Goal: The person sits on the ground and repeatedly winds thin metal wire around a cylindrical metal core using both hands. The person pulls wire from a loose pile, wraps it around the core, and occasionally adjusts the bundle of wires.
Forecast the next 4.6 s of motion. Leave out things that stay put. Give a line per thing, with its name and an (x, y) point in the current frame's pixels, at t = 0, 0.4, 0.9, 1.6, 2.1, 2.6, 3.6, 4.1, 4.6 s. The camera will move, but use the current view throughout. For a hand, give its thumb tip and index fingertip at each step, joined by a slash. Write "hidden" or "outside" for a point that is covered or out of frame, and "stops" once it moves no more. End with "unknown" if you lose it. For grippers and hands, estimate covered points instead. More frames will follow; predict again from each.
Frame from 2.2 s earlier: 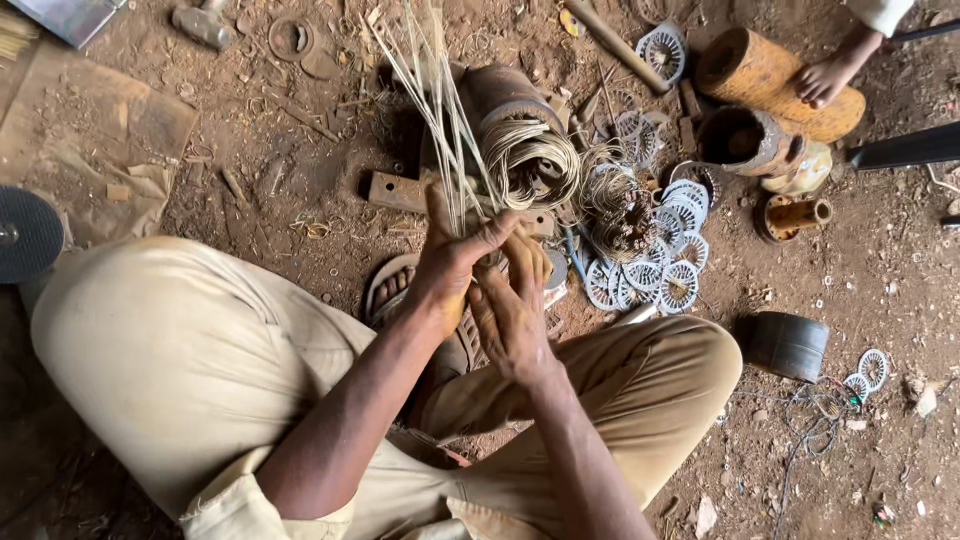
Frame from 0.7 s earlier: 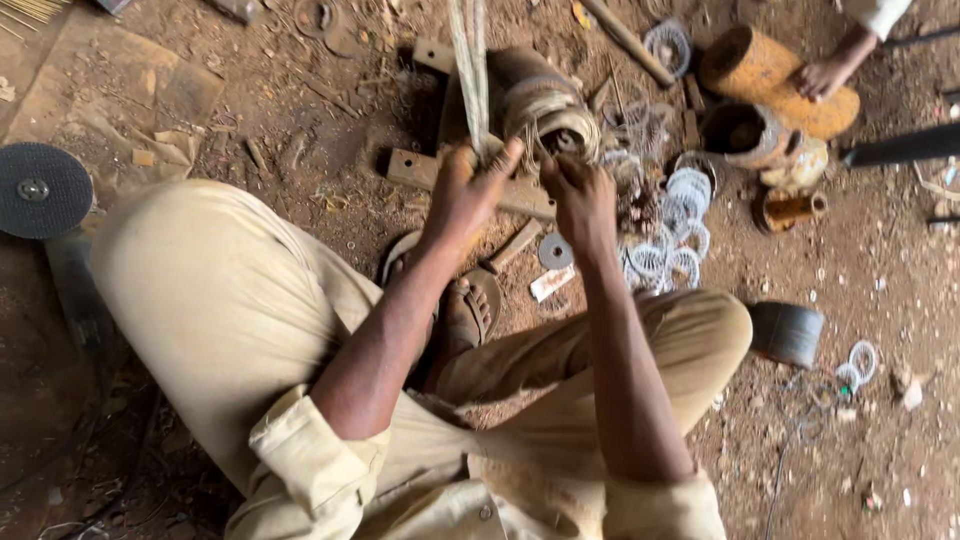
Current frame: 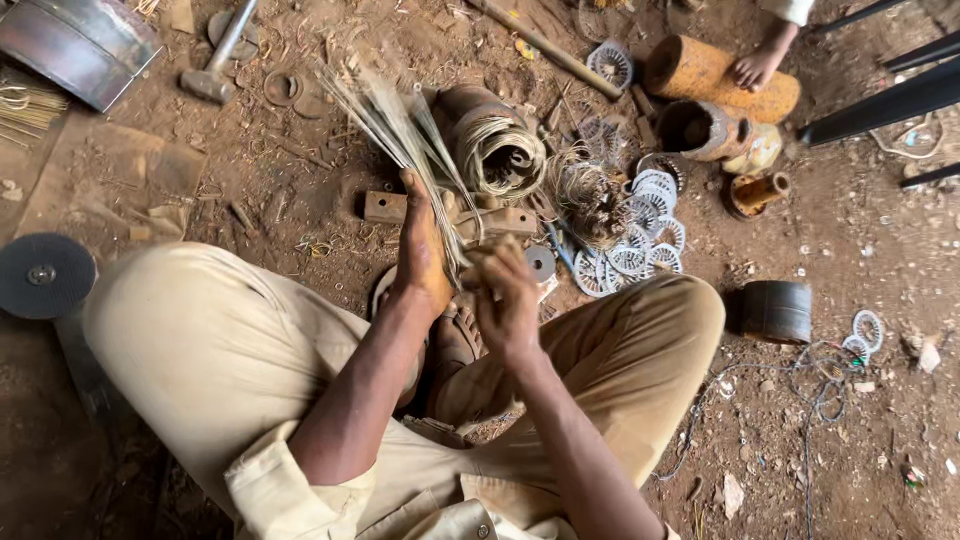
bundle of pale wire strands: (417, 162) (342, 140) (375, 130) (402, 133) (381, 118) (417, 142) (389, 129) (410, 158) (414, 179)
left hand: (403, 182)/(476, 201) (426, 172)/(408, 161) (436, 167)/(445, 186) (462, 174)/(457, 187) (444, 166)/(447, 189) (459, 180)/(432, 180) (444, 178)/(438, 198) (441, 182)/(467, 207) (408, 185)/(444, 196)
right hand: (485, 267)/(473, 259) (496, 243)/(498, 220) (485, 192)/(489, 191) (480, 207)/(493, 192) (487, 172)/(494, 190) (510, 206)/(508, 232) (522, 193)/(519, 209) (637, 233)/(614, 215) (470, 269)/(473, 257)

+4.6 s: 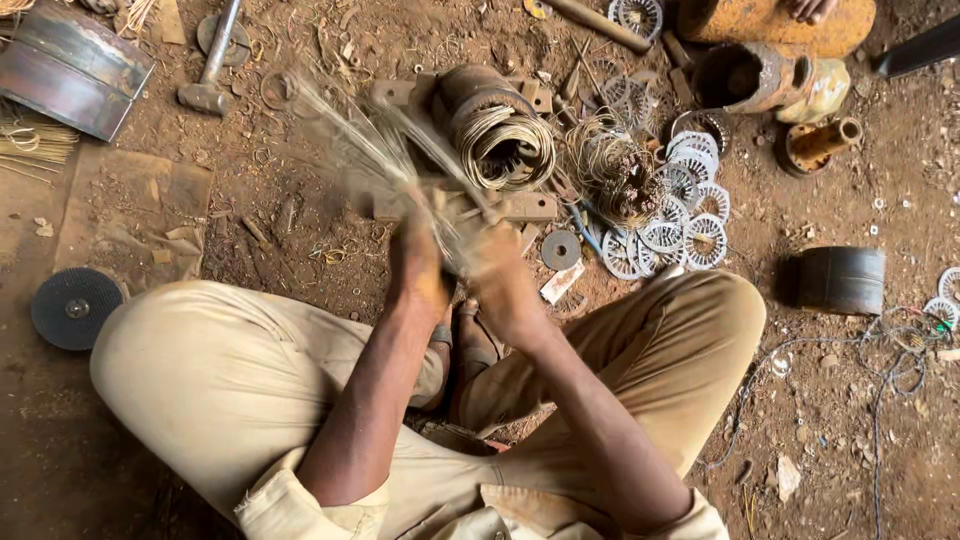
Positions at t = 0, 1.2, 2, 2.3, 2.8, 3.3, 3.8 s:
bundle of pale wire strands: (413, 180) (380, 151) (468, 233) (464, 237) (396, 200) (677, 181) (547, 181)
left hand: (402, 192)/(445, 196) (478, 232)/(473, 226) (505, 303)/(504, 311) (500, 299)/(510, 276) (431, 230)/(442, 263) (428, 214)/(483, 185) (474, 220)/(476, 182)
right hand: (483, 268)/(486, 254) (452, 324)/(457, 225) (470, 368)/(465, 340) (473, 339)/(484, 276) (467, 336)/(466, 284) (613, 222)/(588, 231) (517, 258)/(520, 283)

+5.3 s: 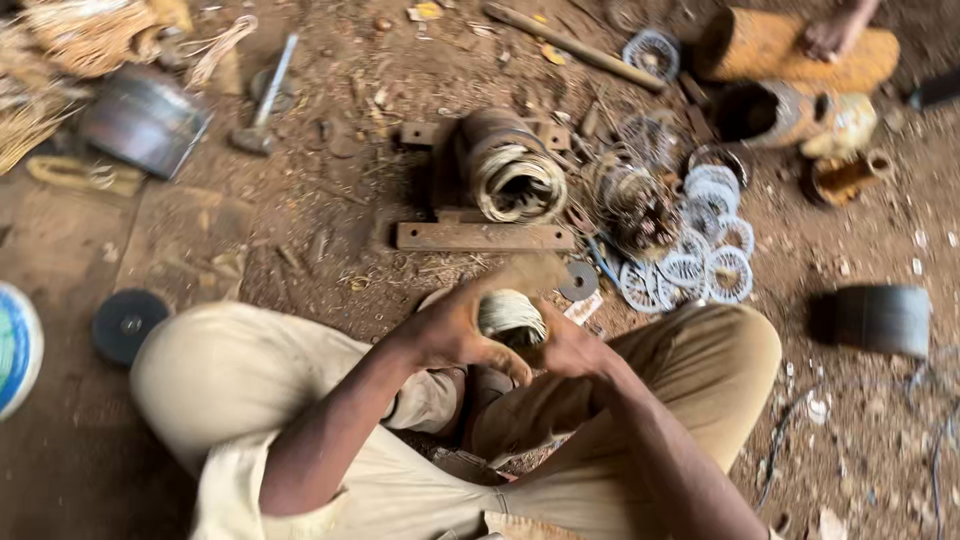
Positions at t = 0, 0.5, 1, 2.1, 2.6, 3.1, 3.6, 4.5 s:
bundle of pale wire strands: (510, 316) (541, 315) hidden hidden hidden hidden hidden hidden
left hand: (526, 383)/(544, 299) (556, 324)/(535, 292) (286, 143)/(266, 108) (396, 256)/(392, 219) (400, 252)/(399, 211) (391, 249)/(387, 216) (391, 241)/(386, 211) (424, 283)/(425, 245)
right hand: (527, 361)/(519, 304) (540, 359)/(520, 333) (521, 263)/(522, 216) (549, 187)/(539, 197) (552, 202)/(539, 199) (552, 208)/(539, 195) (563, 195)/(556, 196) (560, 250)/(539, 235)

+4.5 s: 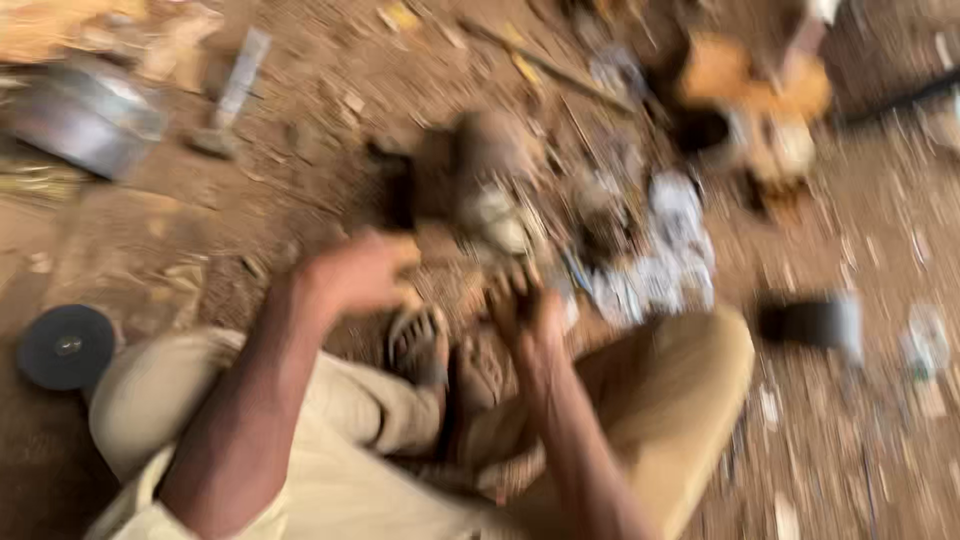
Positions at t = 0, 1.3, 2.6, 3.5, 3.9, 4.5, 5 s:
bundle of pale wire strands: hidden (475, 265) (386, 160) (415, 158) (416, 176) (396, 186) (377, 163)
left hand: (411, 297)/(410, 258) (429, 298)/(423, 263) (405, 181)/(416, 243) (446, 197)/(448, 245) (438, 202)/(442, 232) (458, 216)/(434, 186) (432, 188)/(443, 211)
right hand: (538, 263)/(517, 247) (502, 275)/(499, 274) (510, 210)/(499, 207) (527, 222)/(509, 221) (668, 378)/(653, 390) (466, 305)/(464, 287) (522, 195)/(505, 195)

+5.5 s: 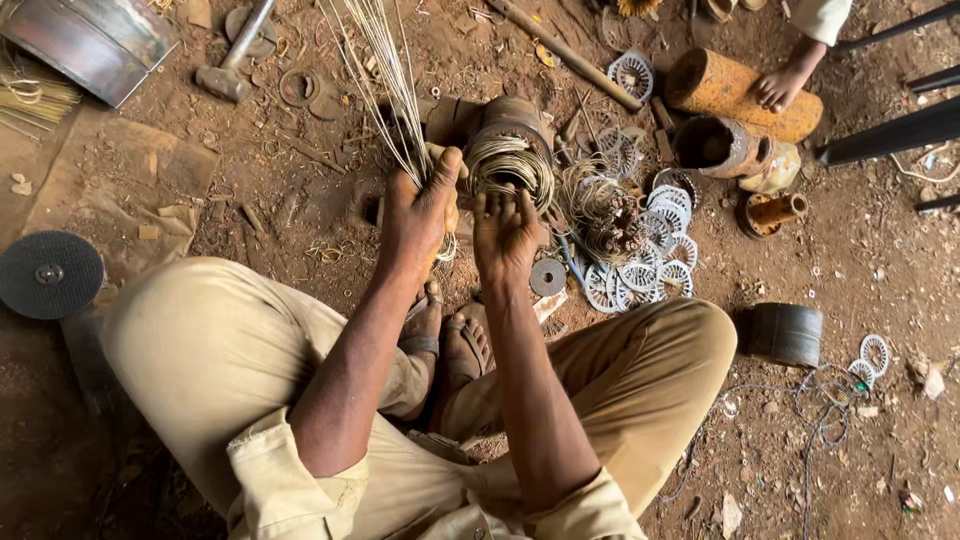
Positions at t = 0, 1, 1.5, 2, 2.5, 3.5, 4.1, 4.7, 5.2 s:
bundle of pale wire strands: (402, 127) (463, 145) (569, 251) (436, 153) (454, 182) (454, 216) (486, 208) (475, 220) (481, 203)
left hand: (453, 155)/(460, 178) (488, 198)/(493, 219) (551, 300)/(531, 310) (480, 203)/(481, 232) (505, 246)/(513, 219) (500, 268)/(518, 291) (522, 222)/(517, 230) (505, 217)/(514, 245) (503, 241)/(470, 144)
right hand: (526, 189)/(514, 184) (607, 290)/(597, 318) (535, 339)/(548, 310) (715, 356)/(718, 354) (455, 321)/(478, 278) (462, 390)/(454, 327) (457, 314)/(463, 282) (469, 296)/(474, 253) (515, 276)/(524, 256)

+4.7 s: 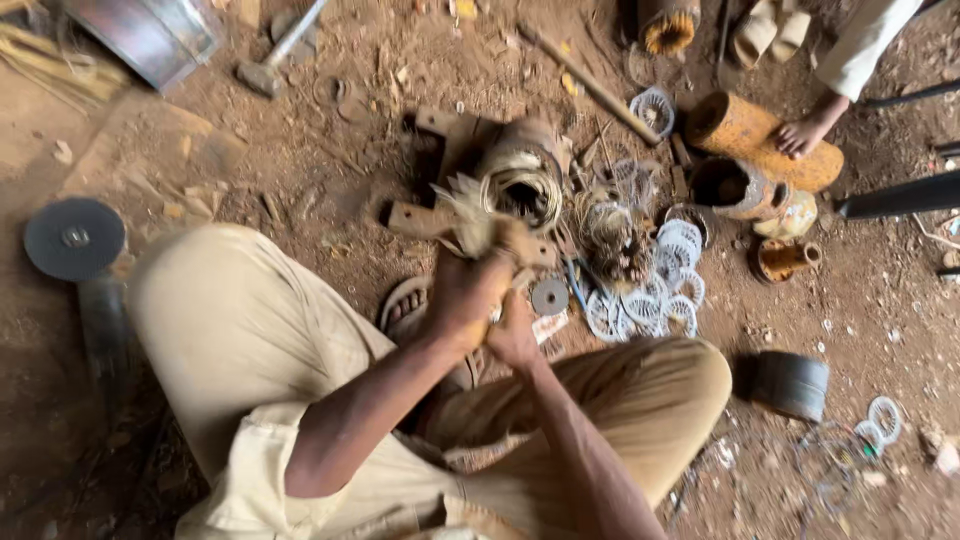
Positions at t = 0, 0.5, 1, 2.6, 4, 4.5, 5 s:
bundle of pale wire strands: (480, 233) (487, 216) (505, 296) hidden hidden hidden hidden
left hand: (504, 228)/(513, 258) (501, 252)/(476, 156) (479, 289)/(470, 290) unknown
right hand: (469, 308)/(478, 266) (516, 293)/(527, 274) (508, 304)/(522, 257) (474, 306)/(474, 268) (547, 183)/(531, 172) (551, 178)/(529, 162) (534, 222)/(511, 215)

